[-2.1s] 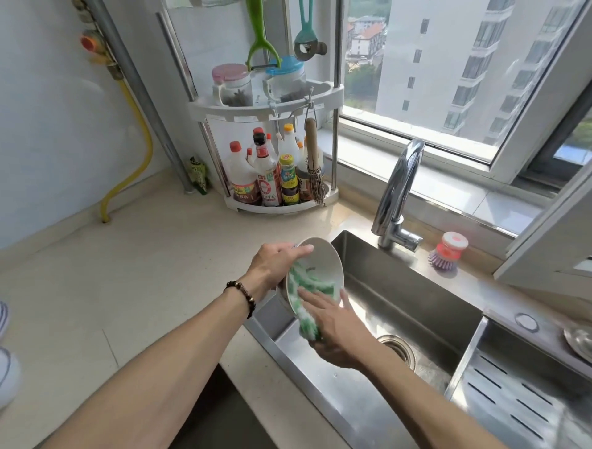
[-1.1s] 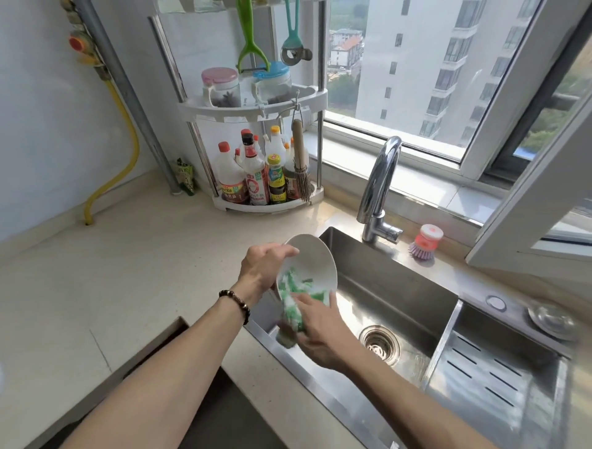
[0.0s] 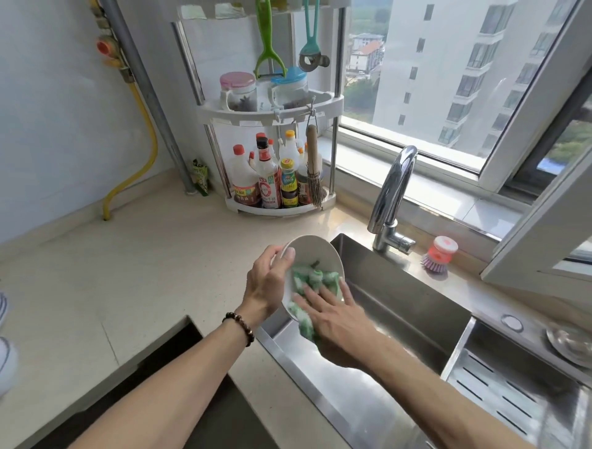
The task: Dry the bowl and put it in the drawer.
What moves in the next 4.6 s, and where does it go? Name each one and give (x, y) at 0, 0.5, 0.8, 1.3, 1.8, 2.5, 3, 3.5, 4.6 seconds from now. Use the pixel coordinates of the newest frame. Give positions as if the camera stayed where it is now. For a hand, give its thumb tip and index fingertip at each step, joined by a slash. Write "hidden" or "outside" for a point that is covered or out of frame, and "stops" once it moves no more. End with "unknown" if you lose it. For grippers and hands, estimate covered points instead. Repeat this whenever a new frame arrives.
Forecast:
white bowl with cartoon print: (313, 273) (318, 279) (313, 279) (307, 274) (305, 263) (305, 263) (300, 268) (311, 266) (309, 270)
green and white striped cloth: (311, 292) (305, 303) (306, 303) (304, 295) (293, 295) (299, 292) (315, 270) (318, 273) (311, 289)
left hand: (292, 248)/(297, 256) (300, 248)/(306, 262) (293, 245)/(302, 255) (289, 242)/(295, 260) (284, 259)/(290, 261) (290, 247)/(284, 264) (286, 239)/(291, 252) (288, 255)/(294, 260) (288, 258)/(292, 255)
right hand: (304, 327)/(290, 288) (302, 340)/(279, 284) (289, 341)/(284, 301) (303, 328)/(287, 293) (303, 322)/(285, 303) (287, 326)/(278, 279) (327, 300)/(301, 279) (338, 303)/(304, 276) (332, 320)/(300, 290)

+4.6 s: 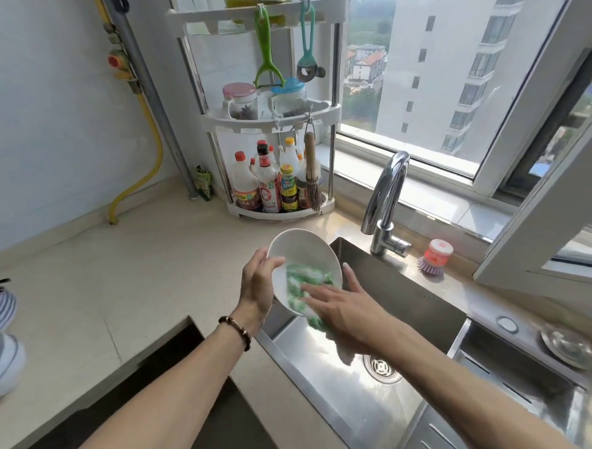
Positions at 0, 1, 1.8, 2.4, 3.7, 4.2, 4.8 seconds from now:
white bowl with cartoon print: (304, 270) (296, 268) (306, 271) (301, 297) (316, 290) (313, 287) (315, 270)
green and white striped cloth: (306, 289) (286, 294) (315, 307) (358, 278) (328, 260) (325, 277) (333, 278)
left hand: (283, 259)/(288, 256) (277, 268)/(268, 249) (291, 247)/(289, 257) (305, 321)/(293, 315) (322, 305)/(313, 305) (320, 303)/(315, 302) (328, 299)/(321, 280)
right hand: (326, 319)/(296, 290) (302, 317)/(283, 307) (316, 315)/(318, 316) (357, 305)/(349, 274) (322, 244)/(311, 261) (327, 247)/(308, 259) (338, 238)/(326, 240)

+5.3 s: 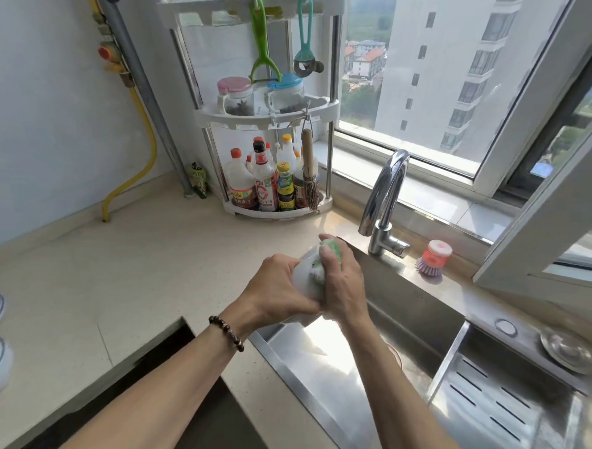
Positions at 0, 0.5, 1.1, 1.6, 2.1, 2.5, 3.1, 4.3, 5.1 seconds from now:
white bowl with cartoon print: (310, 278) (319, 284) (327, 286) (308, 277) (317, 297) (311, 278) (311, 280) (292, 268) (221, 269)
green and white striped cloth: (323, 263) (355, 263) (338, 258) (319, 257) (325, 265) (325, 260) (333, 252) (300, 247) (230, 247)
left hand: (320, 309)/(317, 290) (324, 318)/(321, 289) (334, 317)/(323, 304) (322, 303)/(316, 289) (323, 317)/(320, 297) (326, 308)/(319, 296) (314, 315)/(311, 300) (304, 295)/(298, 283) (241, 286)/(237, 268)
right hand: (321, 241)/(311, 236) (343, 239)/(324, 260) (338, 239)/(323, 260) (318, 245)/(308, 240) (319, 236)/(325, 266) (324, 237)/(308, 244) (323, 236)/(309, 259) (309, 224)/(296, 238) (223, 221)/(222, 225)

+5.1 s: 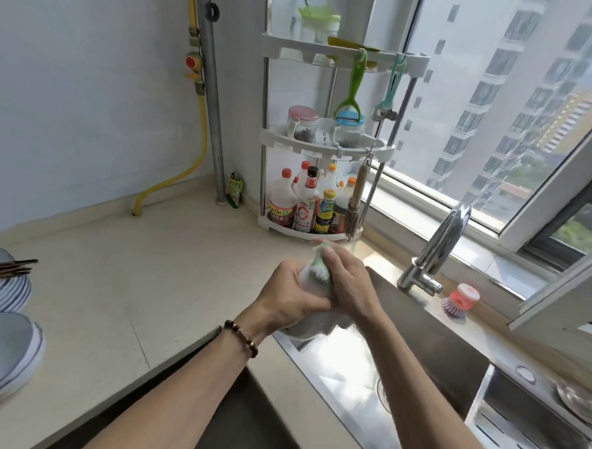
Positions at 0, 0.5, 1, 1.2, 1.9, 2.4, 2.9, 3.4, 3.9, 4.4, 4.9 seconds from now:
white bowl with cartoon print: (314, 289) (203, 296) outside outside hidden hidden hidden hidden outside hidden hidden
green and white striped cloth: (320, 268) (272, 294) (217, 381) (194, 444) outside outside outside outside outside outside outside
left hand: (334, 308)/(331, 290) (254, 286)/(239, 282) outside outside unknown
right hand: (321, 244)/(309, 246) (282, 263)/(261, 277) (223, 369)/(226, 329) (189, 414)/(179, 408) outside outside outside outside outside outside outside

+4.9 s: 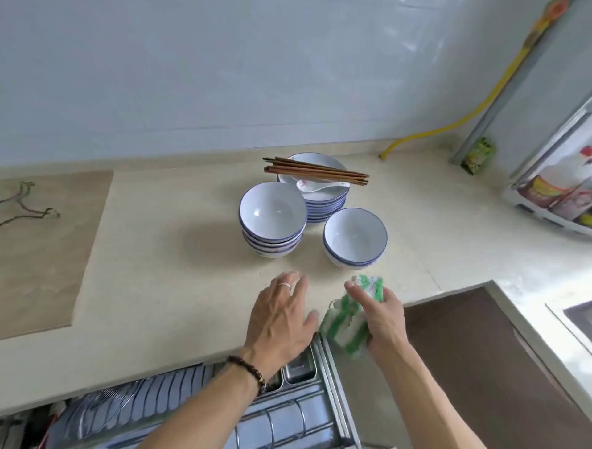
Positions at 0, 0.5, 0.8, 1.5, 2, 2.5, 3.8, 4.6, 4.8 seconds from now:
green and white striped cloth: (351, 315) (391, 255) (387, 252) (421, 235) (559, 258) outside outside outside outside
white bowl with blue rim: (355, 235) (356, 235) (355, 236) (394, 205) (514, 219) outside outside outside outside
left hand: (317, 303)/(306, 267) (363, 266)/(334, 223) (361, 267)/(331, 225) (408, 196)/(366, 188) (501, 198)/(494, 208) outside outside outside outside
right hand: (339, 286)/(353, 293) (377, 236)/(393, 229) (382, 243)/(383, 236) (421, 221)/(420, 217) (556, 236)/(551, 238) outside outside outside outside

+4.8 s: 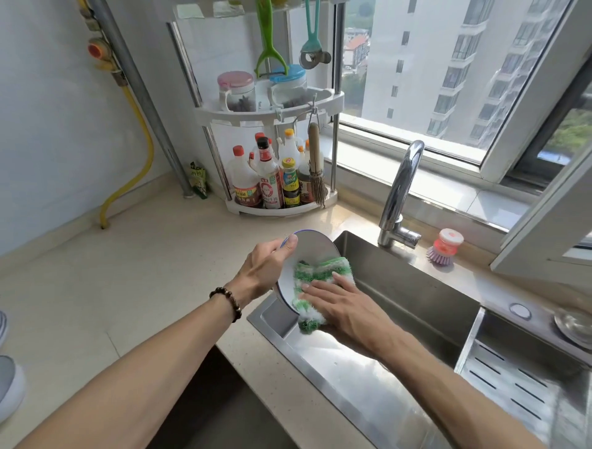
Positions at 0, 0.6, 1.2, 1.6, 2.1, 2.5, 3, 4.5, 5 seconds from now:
green and white striped cloth: (319, 285) (318, 287) (294, 301) (293, 296) (316, 291) (304, 288) (306, 286) (291, 291) (290, 291)
white bowl with blue rim: (309, 268) (309, 265) (302, 269) (299, 266) (296, 280) (300, 257) (296, 264) (289, 262) (295, 257)
left hand: (297, 227)/(301, 255) (302, 226)/(284, 263) (287, 254)/(284, 263) (289, 245)/(286, 253) (288, 254)/(286, 266) (284, 249)/(281, 260) (281, 252)/(286, 256) (271, 262)/(276, 247) (277, 256)/(277, 242)
right hand: (313, 322)/(303, 293) (295, 319)/(292, 287) (297, 320)/(289, 307) (284, 322)/(274, 294) (317, 318)/(304, 298) (292, 307)/(295, 310) (306, 306)/(286, 275) (282, 317)/(269, 286) (296, 310)/(289, 305)

